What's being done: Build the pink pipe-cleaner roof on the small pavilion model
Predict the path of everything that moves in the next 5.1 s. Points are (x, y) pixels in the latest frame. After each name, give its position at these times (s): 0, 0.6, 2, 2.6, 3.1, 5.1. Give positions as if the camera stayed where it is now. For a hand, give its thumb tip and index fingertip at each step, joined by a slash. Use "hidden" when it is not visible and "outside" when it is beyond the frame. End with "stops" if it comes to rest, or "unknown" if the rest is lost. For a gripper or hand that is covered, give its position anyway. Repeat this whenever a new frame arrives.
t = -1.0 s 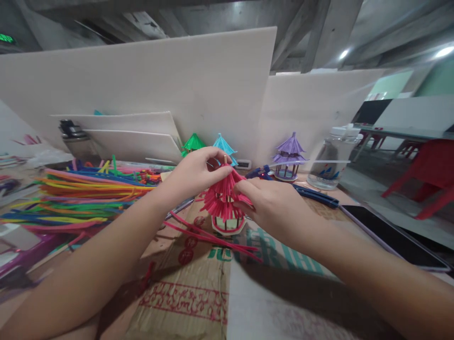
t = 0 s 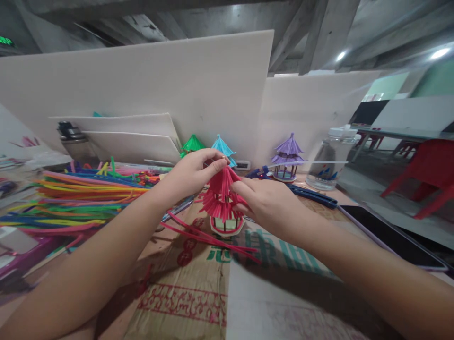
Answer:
pink pipe-cleaner pavilion model: (225, 200) (226, 200) (235, 201) (234, 202) (235, 202) (244, 198)
yellow-handled scissors: hidden hidden (292, 226) (292, 226) (292, 226) (332, 217)
left hand: (229, 164)/(227, 168) (228, 172)/(226, 171) (236, 193)/(244, 163) (235, 198)/(246, 162) (235, 196)/(245, 164) (237, 197)/(254, 159)
right hand: (238, 200)/(237, 198) (238, 198)/(238, 197) (265, 208)/(269, 209) (271, 203)/(273, 205) (280, 211)/(276, 206) (327, 235)/(312, 216)

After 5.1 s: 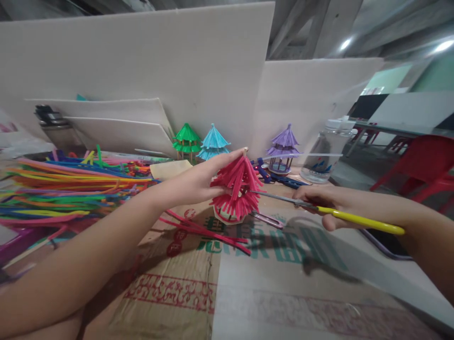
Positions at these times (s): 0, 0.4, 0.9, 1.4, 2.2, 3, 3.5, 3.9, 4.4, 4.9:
pink pipe-cleaner pavilion model: (236, 190) (234, 192) (234, 192) (236, 192) (237, 193) (236, 191) (230, 191) (228, 193) (225, 189) (226, 190)
yellow-handled scissors: (323, 210) (308, 211) (299, 211) (298, 211) (299, 210) (296, 209) (299, 202) (283, 209) stops
left hand: (228, 189)/(247, 149) (232, 191)/(246, 149) (233, 191)/(247, 150) (234, 194)/(249, 152) (233, 194)/(249, 152) (233, 190)/(247, 150) (234, 192)/(235, 150) (231, 165)/(235, 156) (229, 167)/(233, 156) (228, 168)/(233, 156)
right hand: (316, 228)/(303, 209) (299, 227)/(290, 213) (293, 227)/(281, 216) (289, 229)/(279, 213) (288, 228)/(280, 211) (279, 224)/(281, 214) (284, 204)/(285, 195) (276, 195)/(272, 194) (222, 217)/(219, 223) outside

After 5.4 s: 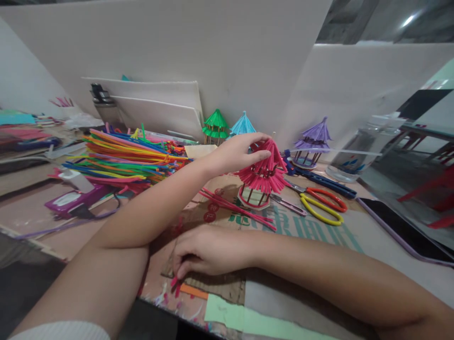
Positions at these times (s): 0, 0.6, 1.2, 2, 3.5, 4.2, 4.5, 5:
long pink pipe cleaner: (236, 209) (236, 209) (236, 209) (236, 209) (293, 163) (357, 221) (296, 208) (212, 199)
short pink pipe-cleaner offcuts: (175, 284) (182, 265) hidden hidden hidden hidden hidden hidden
left hand: (269, 153)/(274, 143) (270, 154)/(273, 143) (271, 154)/(273, 143) (270, 149)/(271, 140) (296, 167)/(277, 176) (314, 147)/(305, 147) (302, 133)/(298, 140) (261, 121)/(262, 111)
right hand: (174, 276)/(177, 280) (179, 272)/(186, 265) (188, 249)/(189, 253) (285, 224)/(286, 226) (393, 142)/(383, 134) (321, 172)/(303, 185) (295, 186)/(285, 194) (304, 171)/(300, 170)

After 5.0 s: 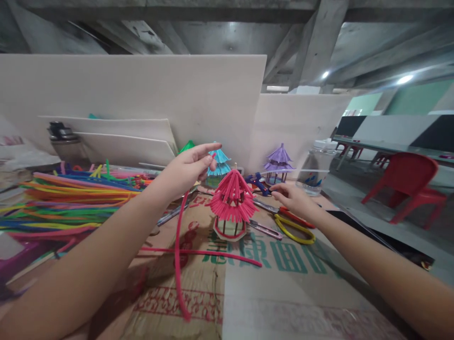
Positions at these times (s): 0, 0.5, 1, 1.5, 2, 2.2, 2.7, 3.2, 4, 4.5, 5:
pink pipe-cleaner pavilion model: (233, 203) (232, 204) (225, 204) (216, 201) (217, 201) (218, 201) stops
blue hot glue gun: (258, 181) (256, 181) (264, 172) (279, 176) (260, 198) (261, 199) (261, 201) (261, 202) (263, 202) (264, 202) (267, 201)
long pink pipe cleaner: (177, 241) (170, 238) (166, 238) (144, 258) (145, 259) (146, 259) (147, 258) stops
left hand: (218, 157)/(221, 146) (236, 176)/(239, 170) (229, 166)/(223, 173) (222, 165)/(217, 173) (223, 167)/(217, 173) (224, 167)/(218, 174) (225, 168)/(219, 175) (226, 167)/(219, 175) (226, 167)/(219, 174) (228, 169)/(222, 176) (229, 168)/(223, 176)
right hand: (272, 193)/(269, 192) (251, 188)/(255, 188) (257, 181)/(259, 182) (262, 184)/(265, 185) (248, 207)/(251, 205) (248, 208)/(252, 202) (246, 211)/(254, 205) (244, 213)/(251, 205) (245, 213)/(253, 204) stops

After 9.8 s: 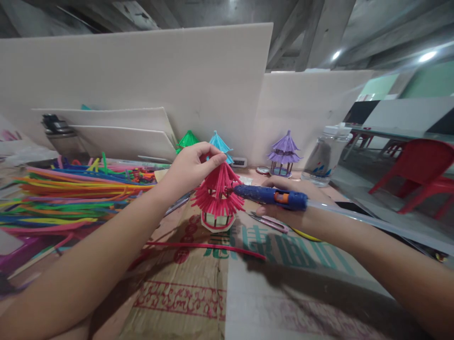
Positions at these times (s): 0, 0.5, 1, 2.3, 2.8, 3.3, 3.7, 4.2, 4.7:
blue hot glue gun: (272, 195) (277, 164) (252, 170) hidden (255, 171) stops
long pink pipe cleaner: (141, 257) (144, 250) (170, 204) (287, 240) (273, 255) (271, 258) (266, 258) (260, 257) (257, 257)
left hand: (226, 156)/(220, 163) (204, 136)/(212, 139) (204, 122)/(206, 121) (234, 145)/(230, 152) (226, 157)/(221, 163) (228, 154)/(224, 161) (230, 155)/(226, 163) stops
right hand: (254, 207)/(263, 198) (265, 170)/(270, 172) (249, 173)/(251, 171) (237, 174)/(248, 192) (234, 195)/(241, 208) (239, 198)/(247, 210) (235, 196)/(244, 209) (233, 194)/(246, 209) (232, 190)/(239, 203)

